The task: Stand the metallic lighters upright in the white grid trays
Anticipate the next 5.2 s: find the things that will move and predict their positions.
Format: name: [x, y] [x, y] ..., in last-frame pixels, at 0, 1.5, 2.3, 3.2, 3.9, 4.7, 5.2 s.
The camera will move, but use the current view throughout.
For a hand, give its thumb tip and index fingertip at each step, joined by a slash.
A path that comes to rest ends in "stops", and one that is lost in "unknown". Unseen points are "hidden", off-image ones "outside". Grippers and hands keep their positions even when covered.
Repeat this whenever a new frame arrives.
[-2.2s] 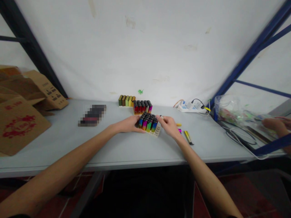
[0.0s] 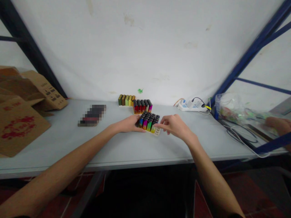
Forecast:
black and gold metallic lighter: hidden [172, 111] [167, 111] [168, 113] [161, 121] stops
right hand: [154, 124]/[161, 129] [170, 111]/[166, 113] [164, 111]/[165, 116] [168, 105]/[163, 113] [158, 118]/[163, 119] [169, 121]/[168, 119] [177, 123]/[179, 121]

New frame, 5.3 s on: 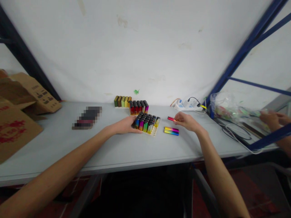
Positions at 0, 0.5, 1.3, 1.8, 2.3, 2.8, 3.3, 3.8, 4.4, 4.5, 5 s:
red and gold metallic lighter: [173, 119] [168, 110] [164, 118] [168, 112] [159, 122] stops
pink and gold metallic lighter: [171, 129] [171, 129] [171, 129] [171, 129] [171, 129] [171, 129] [171, 129] [167, 116] [167, 118] [164, 117] [164, 114]
right hand: [174, 122]/[174, 119] [164, 112]/[165, 111] [162, 113]/[166, 121] [166, 107]/[161, 111] [157, 119]/[160, 119] [156, 122]/[158, 121] [166, 126]/[167, 126] [167, 116]/[168, 118] [164, 113]/[168, 121] [165, 113]/[166, 121] [162, 113]/[168, 120]

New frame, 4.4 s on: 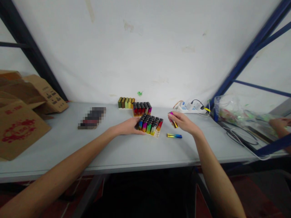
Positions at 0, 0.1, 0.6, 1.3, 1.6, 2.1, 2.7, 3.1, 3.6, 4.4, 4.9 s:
pink and gold metallic lighter: [174, 120] [172, 119] [169, 116] [168, 119] [160, 125] [160, 127] stops
blue and gold metallic lighter: [175, 136] [175, 136] [175, 136] [175, 136] [175, 136] [175, 136] [174, 136] [169, 119] [172, 120] [166, 118] [168, 115]
right hand: [168, 115]/[171, 123] [168, 115]/[169, 123] [165, 115]/[171, 122] [166, 114]/[166, 117] [162, 122]/[166, 123] [160, 128]/[163, 128] [170, 137]/[172, 134] [168, 119]/[166, 123] [166, 116]/[171, 121] [161, 118]/[166, 124] [162, 113]/[165, 118]

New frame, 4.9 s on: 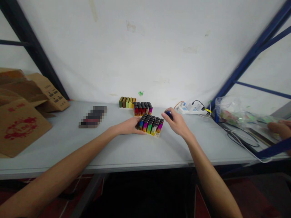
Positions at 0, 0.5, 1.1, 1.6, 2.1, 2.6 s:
white grid tray of multicolored lighters: [151, 125] [150, 126] [150, 126] [148, 123] [145, 117] [144, 118]
blue and gold metallic lighter: [170, 116] [163, 131] [159, 129] [158, 125] [154, 118] [153, 119]
left hand: [146, 134]/[148, 123] [146, 134]/[147, 122] [146, 134]/[146, 122] [146, 133]/[142, 121] [143, 125]/[133, 115] [143, 125]/[139, 113]
right hand: [163, 114]/[165, 118] [162, 128]/[165, 130] [158, 131]/[162, 132] [159, 133]/[160, 123] [147, 127]/[149, 110] [143, 126]/[145, 115]

